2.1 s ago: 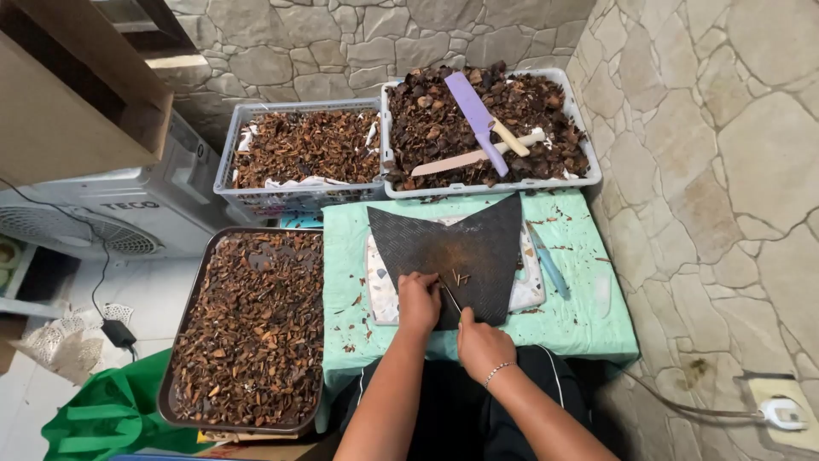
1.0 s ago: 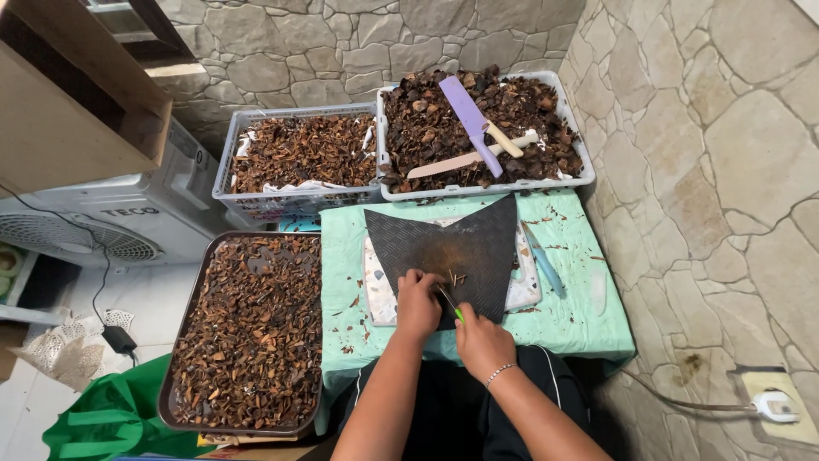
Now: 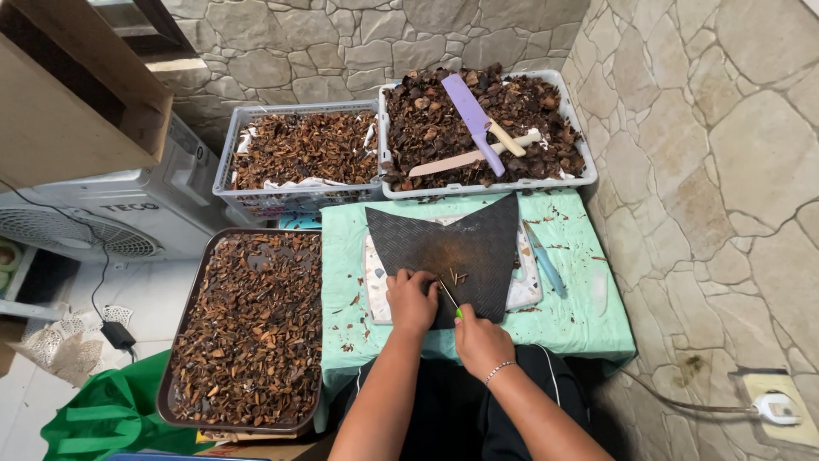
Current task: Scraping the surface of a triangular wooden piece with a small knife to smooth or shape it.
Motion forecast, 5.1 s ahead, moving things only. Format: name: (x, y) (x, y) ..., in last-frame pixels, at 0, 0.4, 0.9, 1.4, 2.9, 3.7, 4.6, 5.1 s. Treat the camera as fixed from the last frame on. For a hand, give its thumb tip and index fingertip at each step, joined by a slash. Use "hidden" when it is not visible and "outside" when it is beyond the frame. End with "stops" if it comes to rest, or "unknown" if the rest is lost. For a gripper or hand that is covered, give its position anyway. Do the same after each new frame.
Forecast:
small green-handled knife: (454, 305) (455, 305) (452, 300) (451, 298) (476, 293) (460, 299) (483, 267) (486, 267)
right hand: (459, 323)/(464, 322) (459, 323)/(464, 323) (458, 323)/(462, 319) (454, 320)/(460, 322) (476, 316)/(479, 299) (463, 323)/(463, 304) (480, 293)/(485, 273) (482, 291)/(494, 276)

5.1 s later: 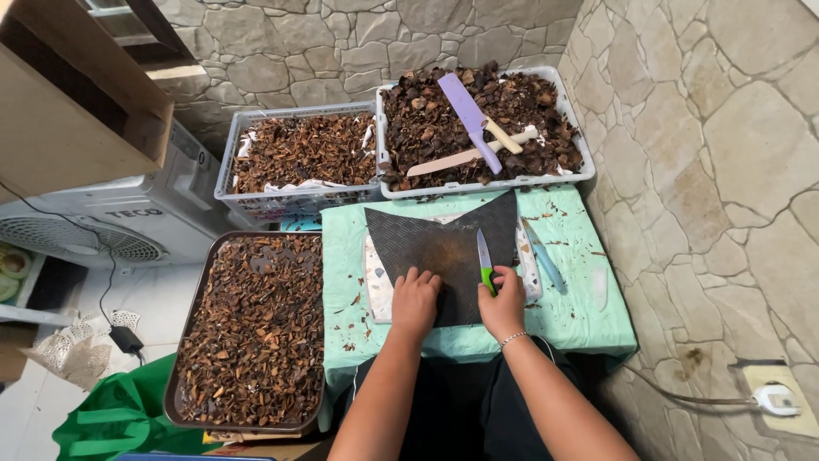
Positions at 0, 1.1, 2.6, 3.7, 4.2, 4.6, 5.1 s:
small brown wood chip: hidden hidden hidden hidden hidden (281, 319) (424, 280)
left hand: (431, 289)/(435, 289) (436, 294)/(435, 292) outside (260, 347)/(262, 336) (277, 337)/(271, 334) (285, 323)/(283, 318) (420, 286)/(420, 273)

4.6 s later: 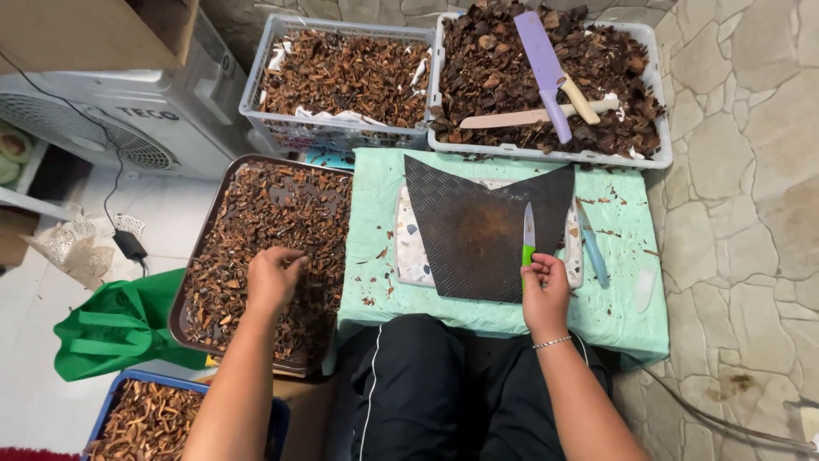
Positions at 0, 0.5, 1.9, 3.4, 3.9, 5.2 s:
small green-handled knife: (529, 242) (530, 245) (496, 270) (489, 269) (486, 265) (495, 270)
small brown wood chip: (302, 260) (464, 247) (477, 248) stops
left hand: (305, 265)/(304, 259) (459, 253)/(462, 239) (476, 251)/(475, 251) stops
right hand: (525, 269)/(533, 258) (515, 278)/(528, 252) (496, 292)/(495, 274) (501, 306)/(497, 294) (497, 296)/(499, 281) (497, 289)/(505, 282)

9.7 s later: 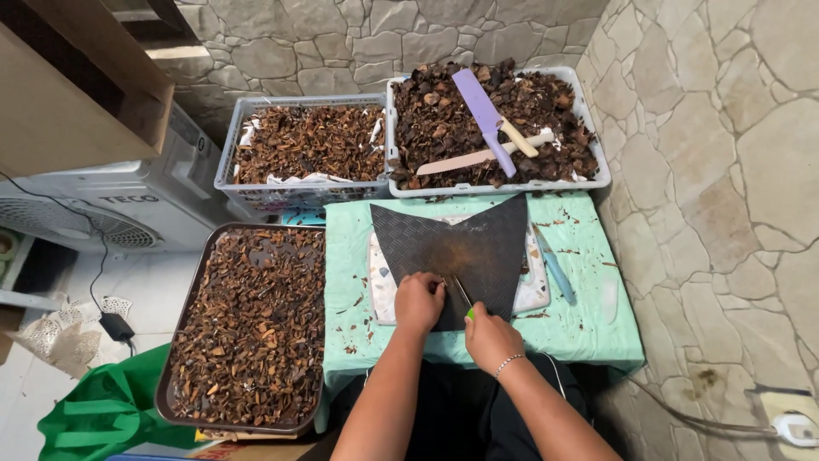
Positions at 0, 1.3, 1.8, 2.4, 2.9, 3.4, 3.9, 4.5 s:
small green-handled knife: (467, 302) (456, 300) (458, 298) (465, 309) (465, 304) (483, 285) (489, 275) (493, 276)
right hand: (466, 320)/(475, 319) (470, 325)/(472, 316) (474, 321)/(473, 314) (473, 329)/(480, 320) (469, 325)/(480, 317) (486, 309)/(488, 298) (495, 299)/(496, 288) (490, 301)/(503, 282)

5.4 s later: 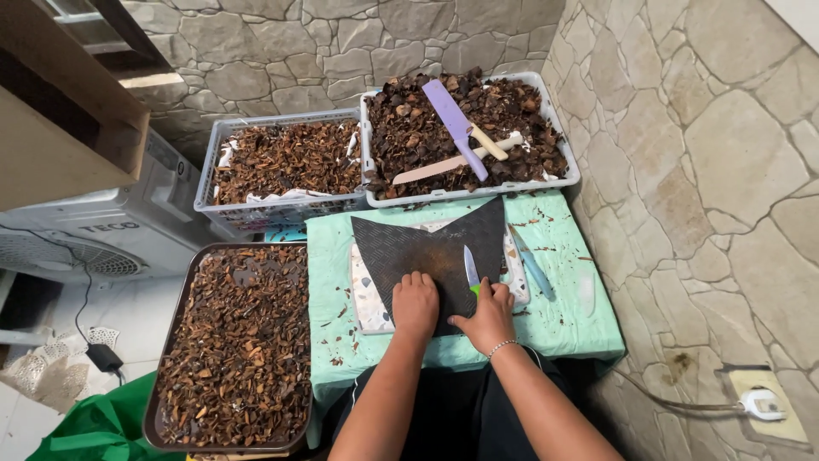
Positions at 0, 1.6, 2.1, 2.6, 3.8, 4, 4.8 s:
small brown wood chip: hidden hidden hidden hidden (253, 365) (251, 357) (423, 284)
right hand: (452, 321)/(486, 282) (463, 301)/(482, 282) (466, 300)/(484, 281) (468, 302)/(486, 279) (469, 300)/(487, 279) (469, 299)/(487, 279) (478, 308)/(483, 283)

